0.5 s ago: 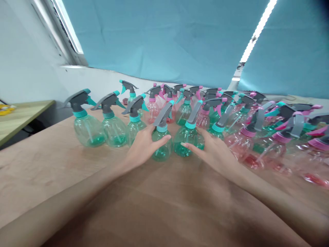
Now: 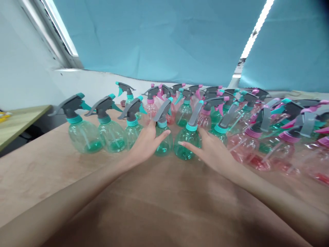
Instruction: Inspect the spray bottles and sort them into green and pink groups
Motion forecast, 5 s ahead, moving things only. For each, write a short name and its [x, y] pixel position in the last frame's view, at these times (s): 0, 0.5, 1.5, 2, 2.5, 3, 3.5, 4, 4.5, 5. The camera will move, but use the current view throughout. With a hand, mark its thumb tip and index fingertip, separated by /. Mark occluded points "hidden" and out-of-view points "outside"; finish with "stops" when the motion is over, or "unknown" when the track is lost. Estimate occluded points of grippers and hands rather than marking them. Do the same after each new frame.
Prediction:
green spray bottle with grey trigger head: [189, 134] [190, 134] [229, 192] [268, 200] [237, 175] [240, 175] [237, 175] stops
left hand: [170, 129]/[165, 119] [166, 134]/[160, 113] [243, 191]/[227, 144] [257, 176]/[264, 160] [228, 161]/[242, 147] [234, 164]/[245, 147] [235, 160]/[241, 146] [232, 161]/[242, 147] [232, 160]/[234, 158] [233, 159]/[236, 155]
right hand: [181, 141]/[191, 131] [182, 141]/[192, 131] [215, 205]/[218, 186] [237, 235]/[225, 180] [228, 201]/[214, 174] [229, 199]/[215, 175] [230, 196]/[216, 175] stops

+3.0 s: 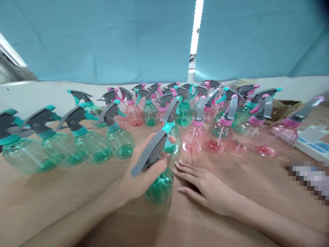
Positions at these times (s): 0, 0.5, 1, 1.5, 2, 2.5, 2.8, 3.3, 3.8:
left hand: [166, 160]/[175, 142] [167, 156]/[174, 142] [165, 157]/[175, 142] [164, 157]/[167, 154] [166, 155]/[169, 151] unknown

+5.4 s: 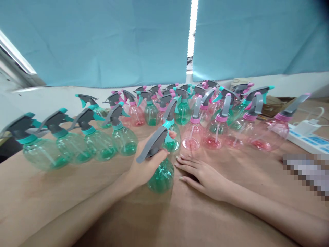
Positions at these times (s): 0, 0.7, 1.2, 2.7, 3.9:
left hand: [166, 149]/[173, 135] [167, 149]/[174, 135] [166, 150]/[175, 143] [167, 150]/[174, 136] unknown

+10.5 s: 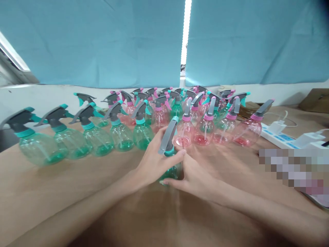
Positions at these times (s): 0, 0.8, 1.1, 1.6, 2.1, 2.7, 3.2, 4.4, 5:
green spray bottle with grey trigger head: [169, 156] [159, 152] [159, 152] [158, 153] [159, 152] [159, 151] hidden hidden hidden
left hand: [182, 149]/[178, 129] [168, 140]/[173, 132] [167, 141]/[165, 143] [164, 142]/[165, 142] unknown
right hand: [164, 182]/[166, 154] [178, 172]/[170, 154] [179, 172]/[169, 156] [175, 172]/[169, 156] [177, 168]/[171, 156] [180, 174]/[176, 157] [180, 172]/[175, 156] [182, 169]/[176, 156] [182, 170]/[176, 157]

